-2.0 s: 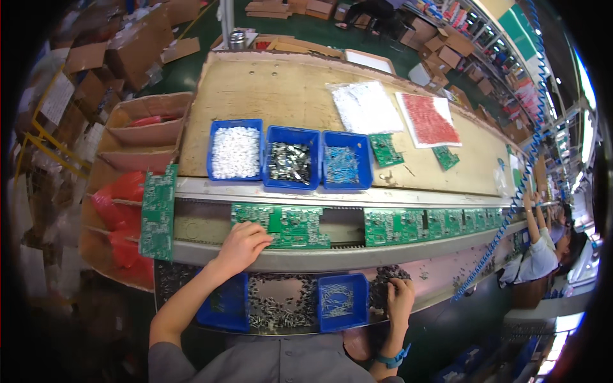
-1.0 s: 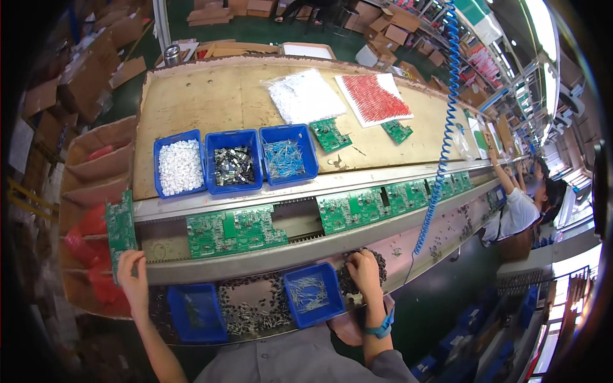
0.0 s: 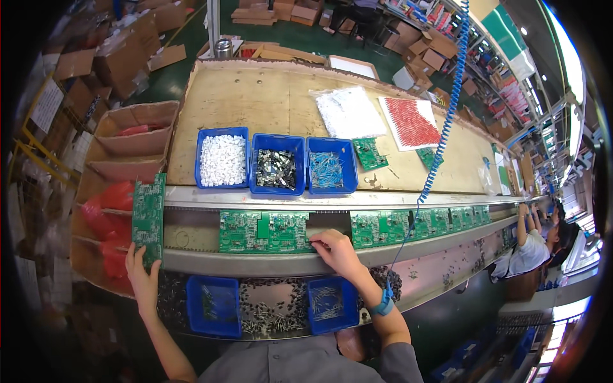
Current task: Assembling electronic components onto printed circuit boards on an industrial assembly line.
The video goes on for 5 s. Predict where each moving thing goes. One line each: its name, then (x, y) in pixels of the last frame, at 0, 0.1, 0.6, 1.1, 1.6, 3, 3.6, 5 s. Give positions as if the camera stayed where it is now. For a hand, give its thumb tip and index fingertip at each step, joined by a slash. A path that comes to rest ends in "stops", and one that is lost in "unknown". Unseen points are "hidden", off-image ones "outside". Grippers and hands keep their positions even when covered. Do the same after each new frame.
green circuit board: (147, 220) (148, 220) (148, 221) (148, 220) (148, 218) (265, 231) (275, 231) (272, 231)
green circuit board: (266, 232) (266, 232) (266, 232) (266, 232) (266, 232) (388, 225) (401, 227) (401, 227)
left hand: (155, 263)/(142, 249) (155, 263)/(142, 248) (154, 263)/(142, 249) (154, 263)/(142, 248) (155, 263)/(141, 249) (249, 257)/(262, 223) (268, 252)/(273, 228) (232, 162)/(238, 159)
right hand: (314, 245)/(313, 240) (313, 244)/(312, 240) (313, 244)/(311, 240) (312, 245)/(310, 242) (309, 247)/(302, 240) (355, 246)/(357, 234) (324, 219)/(324, 207) (287, 214)/(285, 207)

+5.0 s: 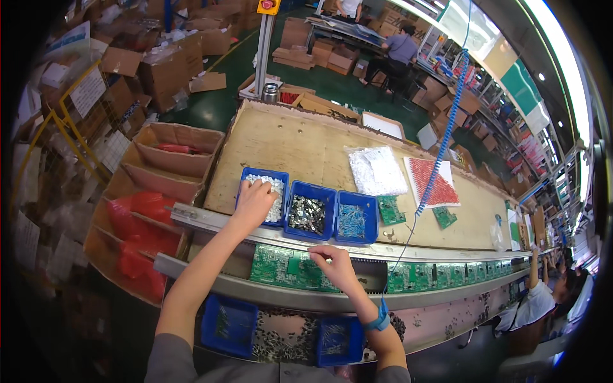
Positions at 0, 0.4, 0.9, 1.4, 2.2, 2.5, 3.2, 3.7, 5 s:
left hand: (268, 201)/(273, 198) (266, 198)/(266, 200) (269, 206)/(264, 203) (251, 236)/(252, 232) (255, 249)/(257, 246) (255, 250)/(256, 247) (256, 253)/(256, 250) (255, 254)/(258, 247) (313, 214)/(314, 213)
right hand: (311, 254)/(310, 248) (316, 263)/(317, 261) (303, 260)/(304, 258) (303, 260)/(303, 259) (303, 261)/(304, 259) (303, 262)/(304, 259) (303, 263)/(304, 260) (318, 211)/(316, 211) (319, 266)/(318, 263)

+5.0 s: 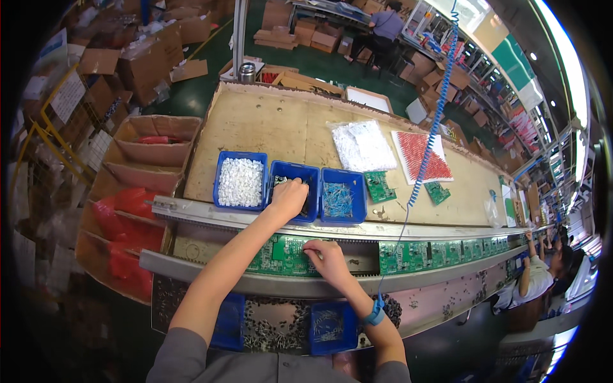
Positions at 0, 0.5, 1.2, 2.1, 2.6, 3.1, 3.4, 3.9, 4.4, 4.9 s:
left hand: (298, 195)/(299, 194) (296, 196)/(299, 195) (301, 184)/(305, 182) (244, 231)/(246, 228) (236, 242)/(237, 238) (236, 242)/(237, 238) (236, 243)/(237, 239) (239, 244)/(241, 239) (236, 245)/(239, 240) (242, 245)/(245, 239)
right hand: (307, 250)/(305, 247) (294, 248)/(292, 244) (290, 249)/(289, 246) (296, 254)/(287, 244) (296, 256)/(286, 244) (295, 256)/(286, 244) (295, 256)/(286, 244) (295, 257)/(287, 244) (350, 204)/(345, 194) (344, 198)/(341, 200)

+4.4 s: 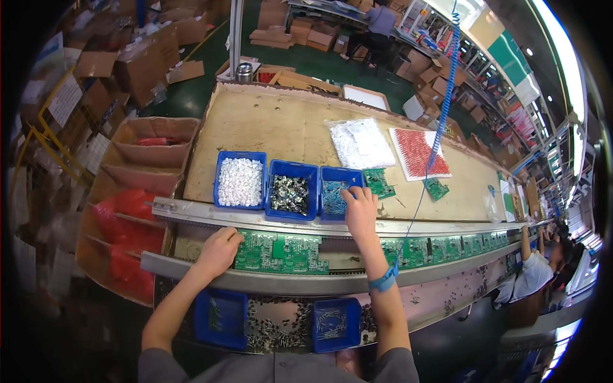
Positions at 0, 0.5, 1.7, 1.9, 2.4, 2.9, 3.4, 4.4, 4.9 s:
left hand: (237, 245)/(240, 240) (243, 244)/(246, 238) (247, 241)/(251, 233) (242, 235)/(245, 230) (242, 232)/(243, 229) (242, 232)/(242, 229) (242, 233)/(243, 230) (262, 267)/(261, 265) (269, 324)/(274, 319)
right hand: (349, 202)/(344, 192) (343, 196)/(340, 199) (327, 188)/(328, 181) (327, 186)/(327, 184) (337, 194)/(337, 187) (344, 215)/(344, 210) (347, 224)/(346, 215) (296, 236)/(295, 231) (295, 236)/(294, 232)

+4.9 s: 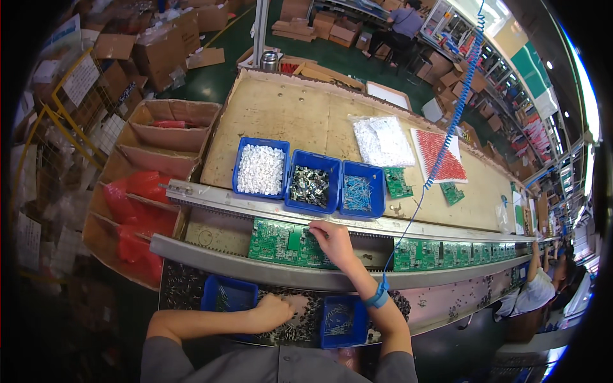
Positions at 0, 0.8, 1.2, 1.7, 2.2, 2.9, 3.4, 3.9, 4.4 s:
left hand: (275, 315)/(281, 311) (281, 319)/(283, 316) (286, 320)/(284, 318) (283, 320)/(289, 316) (275, 301)/(282, 298) (260, 237)/(270, 225) (262, 237)/(271, 225) (264, 239)/(272, 230) (290, 318)/(298, 311)
right hand: (312, 229)/(311, 224) (311, 233)/(309, 231) (311, 234)/(309, 231) (313, 234)/(308, 230) (314, 237)/(306, 229) (290, 319)/(288, 315) (287, 317)/(284, 314) (290, 321)/(285, 316) (321, 247)/(318, 245)

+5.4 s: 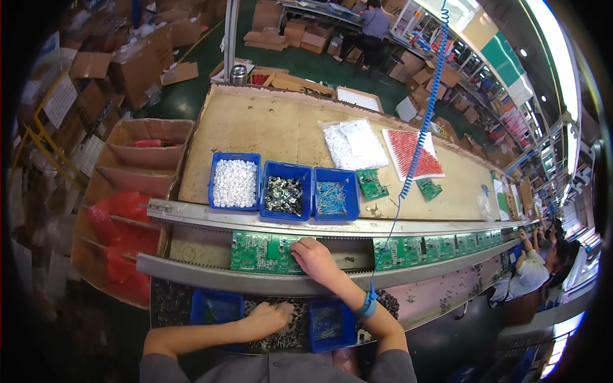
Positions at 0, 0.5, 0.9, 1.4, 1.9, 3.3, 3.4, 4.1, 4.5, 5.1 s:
left hand: (280, 322)/(278, 320) (278, 324)/(277, 319) (278, 322)/(279, 320) (276, 323)/(279, 321) (252, 265)/(256, 262) (245, 248)/(252, 239) (245, 248)/(252, 239) (262, 325)/(268, 321) (266, 329)/(265, 328) (266, 323)/(269, 320)
right hand: (294, 253)/(293, 249) (295, 252)/(293, 248) (296, 252)/(295, 248) (295, 252)/(295, 248) (280, 317)/(277, 311) (302, 263)/(299, 260) (302, 261)/(299, 258) (296, 254)/(290, 251) (295, 252)/(292, 247) (289, 320)/(290, 319)

